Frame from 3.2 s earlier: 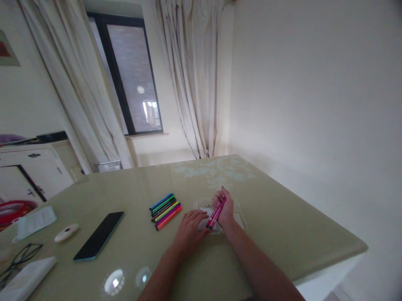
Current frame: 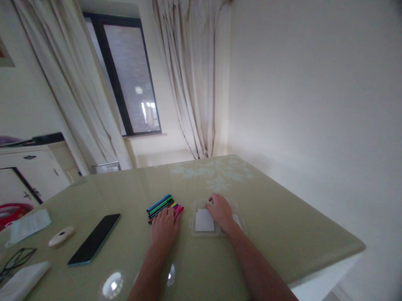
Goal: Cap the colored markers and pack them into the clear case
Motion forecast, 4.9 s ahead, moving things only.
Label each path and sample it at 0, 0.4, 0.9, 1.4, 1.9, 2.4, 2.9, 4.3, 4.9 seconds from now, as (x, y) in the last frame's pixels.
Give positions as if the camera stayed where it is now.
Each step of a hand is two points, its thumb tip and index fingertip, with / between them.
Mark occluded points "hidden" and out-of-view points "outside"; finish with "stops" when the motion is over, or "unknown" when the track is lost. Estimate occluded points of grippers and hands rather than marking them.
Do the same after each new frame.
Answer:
clear plastic marker case: (219, 218) (220, 217) (220, 217) (220, 217) (230, 212) (237, 211) (244, 204) stops
pink marker: (179, 212) (180, 215) (175, 215) (178, 217) (177, 214) (177, 214) (178, 217) (186, 220) (185, 229)
red marker: hidden hidden hidden hidden hidden hidden hidden (165, 221) (176, 213)
left hand: (178, 214)/(175, 214) (180, 215)/(177, 216) (175, 213)/(171, 209) (179, 214)/(169, 203) (178, 211)/(166, 202) (177, 212)/(174, 213) (181, 214)/(180, 216) (189, 219)/(192, 214) (171, 214)/(171, 214)
right hand: (210, 205)/(210, 202) (212, 205)/(209, 201) (211, 204)/(208, 201) (211, 203)/(209, 202) (221, 200)/(219, 199) (231, 196)/(226, 195) (217, 205)/(210, 202) (204, 202)/(200, 202) (203, 198)/(199, 198)

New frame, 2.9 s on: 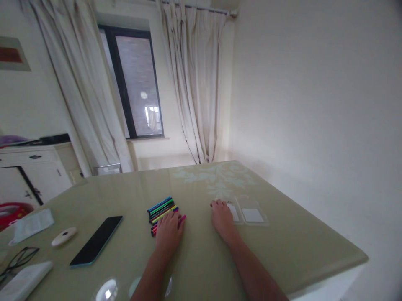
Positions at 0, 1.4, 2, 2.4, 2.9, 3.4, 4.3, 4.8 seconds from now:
pink marker: (180, 220) (188, 223) (188, 233) stops
red marker: hidden (166, 224) (177, 217) (184, 214) (186, 217) (188, 221) (187, 231) (187, 231)
orange marker: hidden (163, 225) (163, 225) (163, 225) (163, 225) (163, 225) (175, 215) (176, 220)
left hand: (182, 218)/(181, 220) (190, 224)/(193, 219) (172, 218)/(171, 217) (181, 216)/(182, 217) (188, 217)/(189, 218) (189, 222)/(189, 222) (172, 219)/(172, 217) (174, 219)/(176, 218)
right hand: (218, 211)/(211, 207) (205, 207)/(200, 207) (204, 203)/(200, 202) (191, 213)/(186, 211) (190, 213)/(187, 215) (202, 208)/(198, 210) (200, 209)/(199, 211) (202, 209)/(197, 209)

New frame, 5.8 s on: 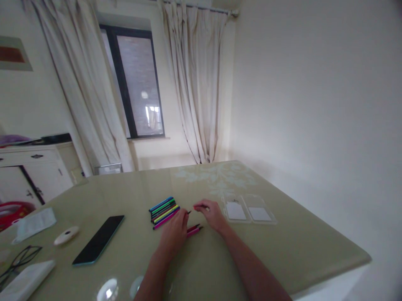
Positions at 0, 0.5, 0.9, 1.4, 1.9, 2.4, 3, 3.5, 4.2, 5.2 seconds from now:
orange marker: (187, 215) (188, 224) (184, 228) stops
magenta marker: (166, 220) (166, 220) (177, 216) (191, 215) (176, 211) (184, 222) (183, 225) stops
dark blue marker: (166, 217) (166, 217) (166, 217) (166, 217) (166, 217) (166, 217) (173, 214) (179, 211) (179, 213) (181, 223)
orange marker cap: (200, 208) (210, 207) (212, 207) stops
magenta marker cap: hidden hidden hidden hidden (209, 203) (192, 212) (199, 209) stops
left hand: (185, 215)/(188, 216) (187, 219)/(187, 222) (171, 219)/(171, 218) (189, 218)/(192, 218) (175, 210)/(176, 214) (183, 217)/(182, 222) (167, 218)/(167, 216) (173, 215)/(174, 214) (182, 213)/(181, 215) (163, 219)/(164, 215)
right hand: (198, 204)/(195, 206) (209, 207)/(206, 207) (213, 205)/(209, 205) (192, 215)/(189, 215) (207, 202)/(205, 203) (206, 205)/(201, 206) (202, 211)/(197, 211) (202, 209)/(198, 210) (205, 201)/(200, 202) (200, 211)/(198, 213)

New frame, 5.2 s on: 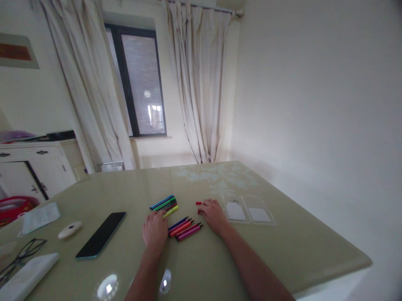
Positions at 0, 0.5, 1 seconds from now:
yellow marker: (170, 212) (188, 210) (178, 207)
yellow marker cap: hidden (190, 211) (214, 200)
left hand: (163, 217)/(165, 213) (179, 212)/(182, 212) (173, 211)/(175, 215)
right hand: (201, 210)/(198, 212) (193, 211)/(191, 206) (212, 197)/(208, 196)

